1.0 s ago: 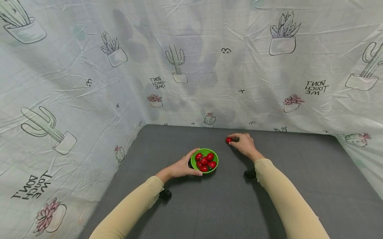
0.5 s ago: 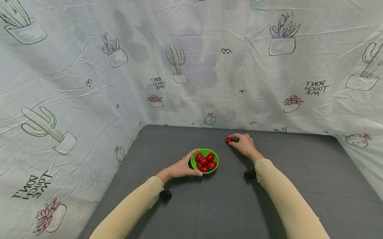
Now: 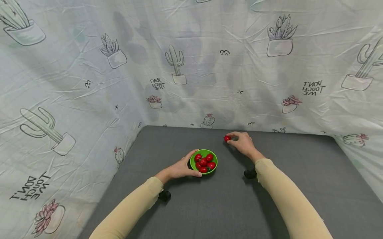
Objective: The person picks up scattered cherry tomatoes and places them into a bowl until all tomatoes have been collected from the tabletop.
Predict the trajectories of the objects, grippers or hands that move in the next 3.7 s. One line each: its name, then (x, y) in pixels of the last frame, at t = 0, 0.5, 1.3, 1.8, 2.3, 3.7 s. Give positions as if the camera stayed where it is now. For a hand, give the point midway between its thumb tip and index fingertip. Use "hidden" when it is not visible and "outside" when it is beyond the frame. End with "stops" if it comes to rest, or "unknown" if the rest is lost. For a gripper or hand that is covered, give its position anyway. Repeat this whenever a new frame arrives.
red cherry tomato: (227, 138) (226, 133) (215, 137) (211, 141) (206, 147) (205, 150)
right hand: (226, 139) (224, 134) (214, 137) (210, 142) (205, 147) (204, 151)

